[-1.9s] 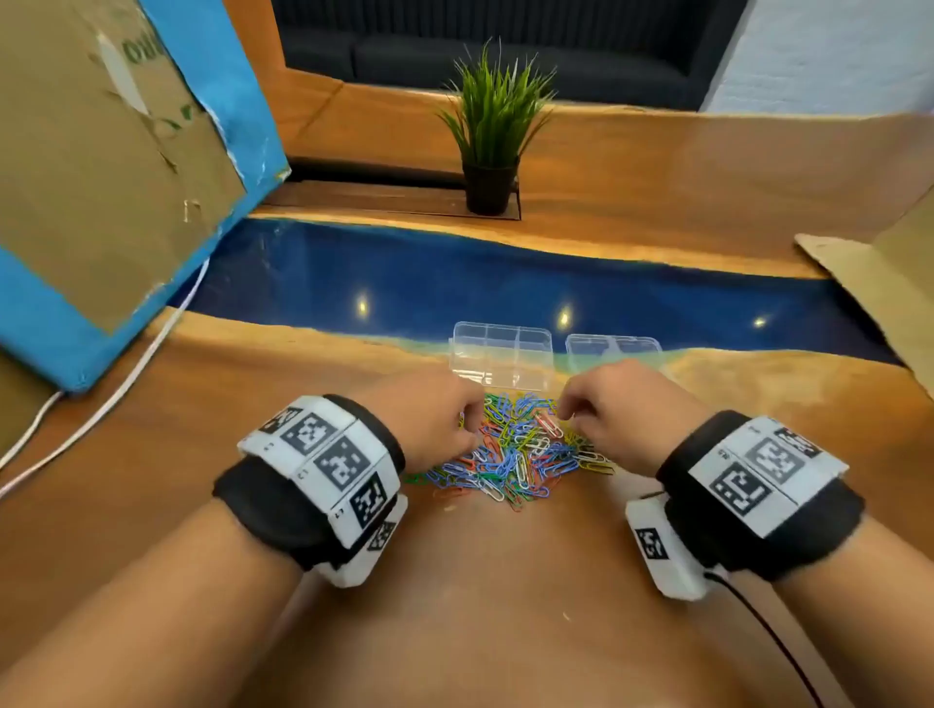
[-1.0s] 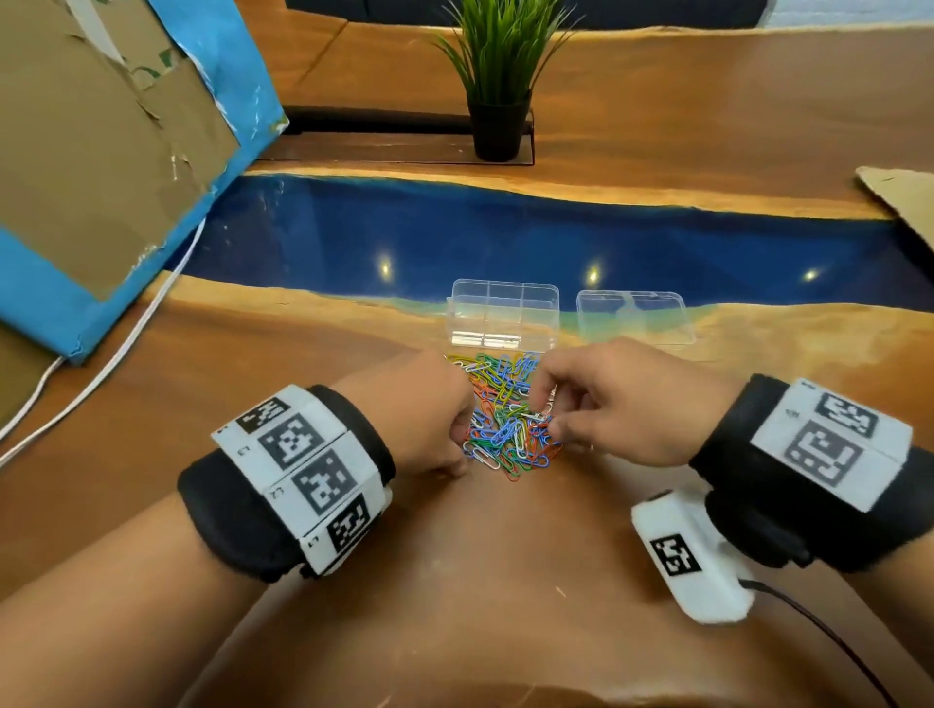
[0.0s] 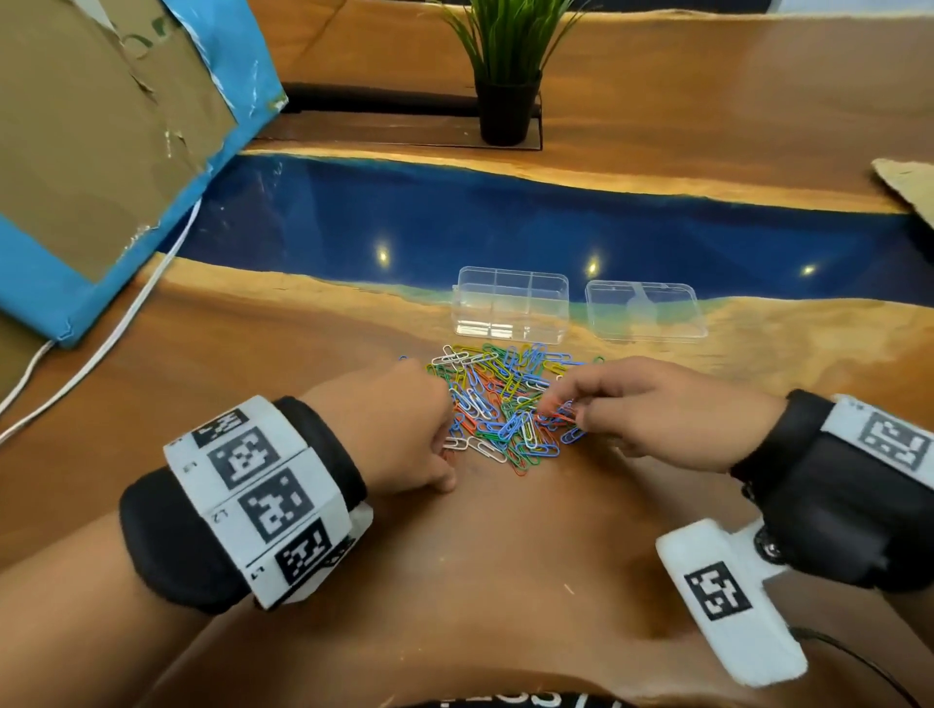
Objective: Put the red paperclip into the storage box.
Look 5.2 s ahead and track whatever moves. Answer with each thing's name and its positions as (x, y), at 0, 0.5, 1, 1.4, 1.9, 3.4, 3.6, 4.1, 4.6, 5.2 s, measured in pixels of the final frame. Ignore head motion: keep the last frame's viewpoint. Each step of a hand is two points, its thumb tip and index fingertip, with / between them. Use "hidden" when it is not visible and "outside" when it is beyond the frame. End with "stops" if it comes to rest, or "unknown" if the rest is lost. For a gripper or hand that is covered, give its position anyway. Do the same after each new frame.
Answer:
red paperclips: hidden hidden hidden hidden (598, 393) (554, 315) (548, 324) stops
left hand: (462, 470)/(424, 453) (443, 437)/(435, 440) (443, 445)/(456, 449) (432, 434)/(454, 435) (452, 382)/(447, 401) (553, 278)/(565, 284) (538, 281)/(571, 275) (479, 371)/(480, 373) (491, 371)/(494, 364) (474, 371)/(475, 378)
right hand: (578, 412)/(542, 420) (530, 405)/(559, 423) (551, 410)/(542, 409) (532, 400)/(532, 407) (581, 366)/(582, 379) (567, 269)/(561, 275) (581, 279)/(570, 283) (542, 383)/(533, 394) (555, 440)/(542, 428) (559, 436)/(575, 437)

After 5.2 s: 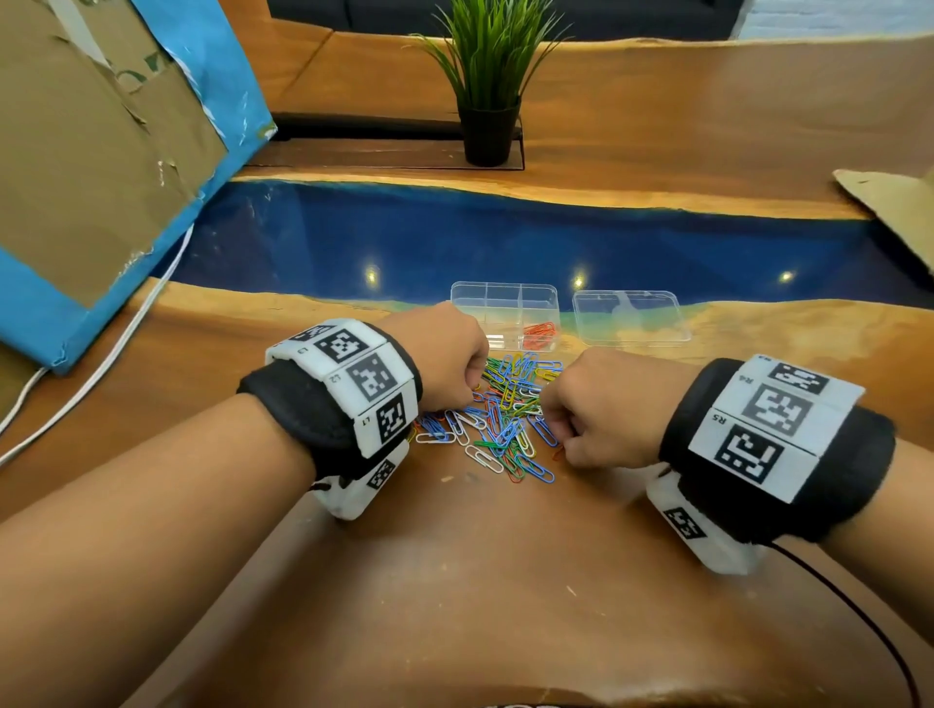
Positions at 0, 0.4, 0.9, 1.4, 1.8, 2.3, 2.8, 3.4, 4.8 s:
left hand: (468, 382)/(470, 388) (459, 380)/(476, 387) (478, 375)/(464, 381) (456, 364)/(451, 376) (464, 362)/(458, 361) (467, 358)/(471, 372) (418, 420)/(419, 406) (409, 411)/(411, 413) (413, 370)/(444, 359)
right hand: (554, 441)/(569, 441) (527, 376)/(493, 364) (490, 361)/(491, 372) (493, 365)/(496, 374) (499, 347)/(507, 360) (495, 372)/(504, 372) (482, 362)/(509, 367) (485, 368)/(493, 383) (504, 397)/(522, 387)

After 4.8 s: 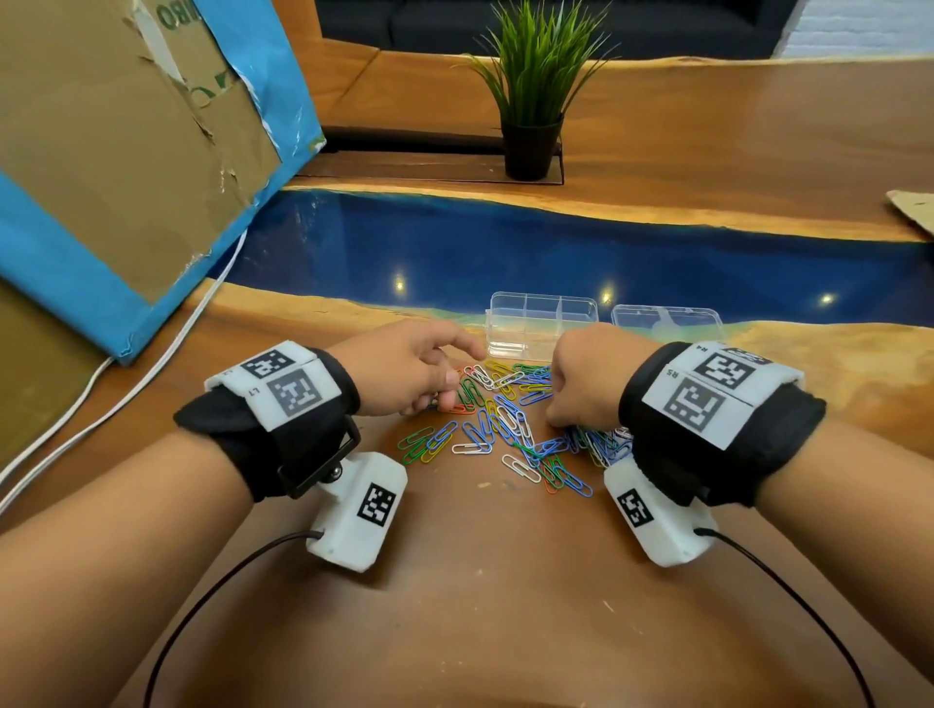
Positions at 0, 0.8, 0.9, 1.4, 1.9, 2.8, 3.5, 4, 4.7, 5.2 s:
red paperclips: hidden hidden hidden hidden hidden hidden (637, 360) (628, 319) (590, 328) (579, 340)
red paperclip: (454, 410) (454, 410) (454, 410) (454, 410) (454, 410) (478, 425) hidden hidden hidden hidden
left hand: (453, 376)/(485, 367) (470, 402)/(468, 405) (472, 405)/(469, 403) (463, 407)/(452, 407) (464, 430)/(446, 412) (470, 409)/(487, 409) (470, 414)/(457, 402) (534, 314)/(547, 312) (608, 295)/(617, 297) (595, 296)/(610, 316)
right hand: (542, 408)/(560, 398) (545, 426)/(577, 416) (541, 427)/(576, 421) (572, 396)/(573, 388) (558, 442)/(575, 444) (538, 455)/(564, 456) (607, 336)/(600, 324) (582, 287)/(586, 301) (595, 265)/(589, 277) (601, 282)/(588, 294)

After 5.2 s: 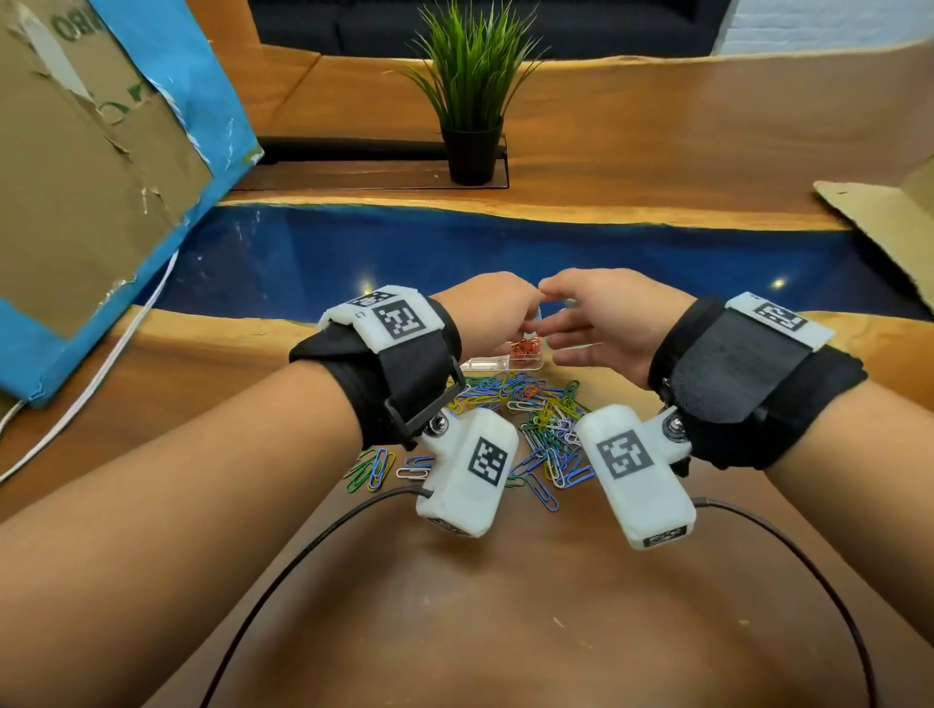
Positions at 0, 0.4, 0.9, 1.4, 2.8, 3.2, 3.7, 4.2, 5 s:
left hand: (533, 303)/(549, 322) (482, 312)/(509, 314) (463, 387)/(453, 391) (467, 390)/(455, 395) (499, 371)/(486, 366) (489, 379)/(490, 392) (475, 385)/(488, 379) (466, 358)/(463, 378) (476, 395)/(468, 394)
right hand: (536, 289)/(528, 301) (536, 383)/(535, 379) (533, 336)/(542, 355) (529, 320)/(524, 336) (539, 381)/(536, 388) (536, 378)/(533, 389) (522, 338)/(525, 361) (520, 374)/(522, 387) (560, 345)/(533, 365)

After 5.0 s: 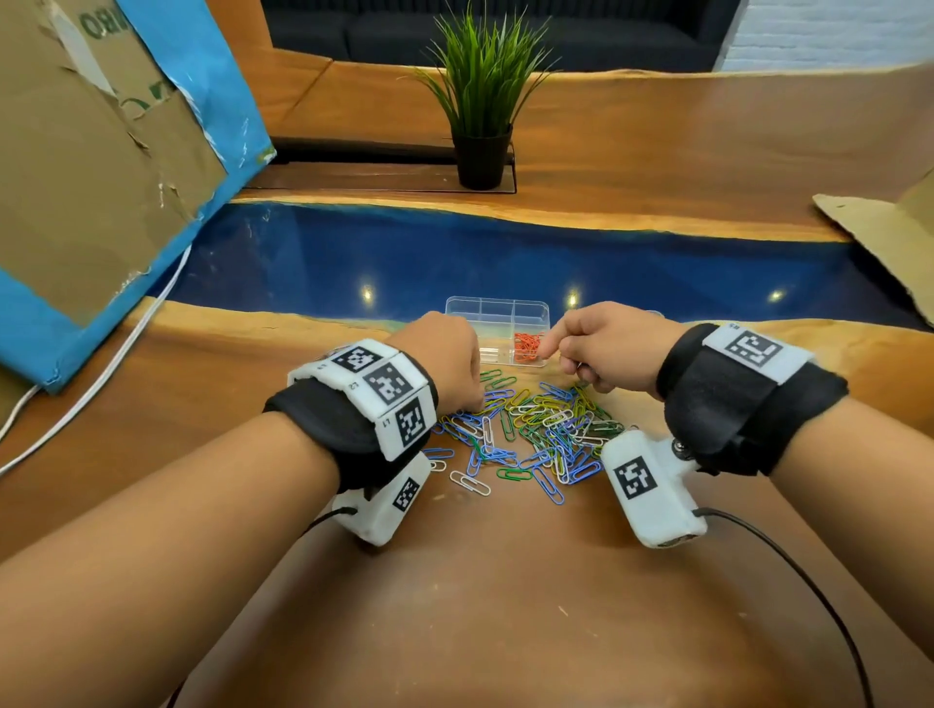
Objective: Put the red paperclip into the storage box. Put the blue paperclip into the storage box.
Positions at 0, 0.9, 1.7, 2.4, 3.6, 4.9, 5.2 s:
blue paperclips: hidden hidden hidden (606, 371) hidden (533, 308) (518, 313)
left hand: (484, 390)/(475, 390) (476, 378)/(473, 382) (491, 369)/(475, 354) (499, 367)/(506, 371) (502, 403)/(480, 394) (485, 285)/(484, 293) (499, 277)/(502, 290)
right hand: (567, 343)/(540, 362) (573, 354)/(573, 361) (518, 376)/(541, 372) (579, 360)/(589, 355) (552, 401)/(552, 406) (510, 293)/(499, 302) (499, 284)/(501, 305)

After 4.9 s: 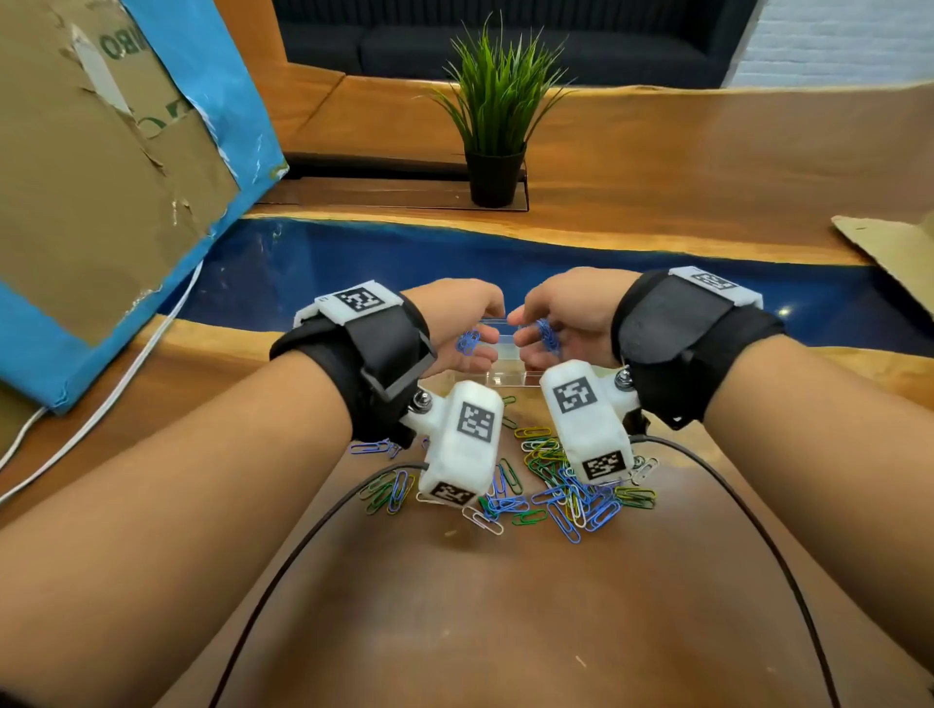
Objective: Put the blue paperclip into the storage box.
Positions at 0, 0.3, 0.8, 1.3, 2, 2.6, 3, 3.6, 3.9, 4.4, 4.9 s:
blue paperclips: (467, 343) (486, 343) (504, 367) stops
blue paperclips: (549, 336) (533, 341) (509, 367) stops
left hand: (500, 312)/(498, 319) (514, 304)/(517, 316) (513, 304)/(519, 315) (526, 405)/(516, 409) (476, 452)/(483, 442) (482, 451)/(480, 445) (477, 435)/(479, 431) (465, 449)/(466, 448) (462, 471)/(460, 459) (471, 444)/(454, 441) (448, 429)/(481, 423)
right hand: (525, 319)/(514, 328) (514, 310)/(516, 331) (519, 312)/(517, 326) (598, 387)/(594, 400) (581, 429)/(577, 428) (569, 418)/(576, 415) (533, 409)/(533, 418) (496, 467)/(497, 475) (492, 470)/(506, 470) (521, 410)/(530, 422) (488, 439)/(471, 455)

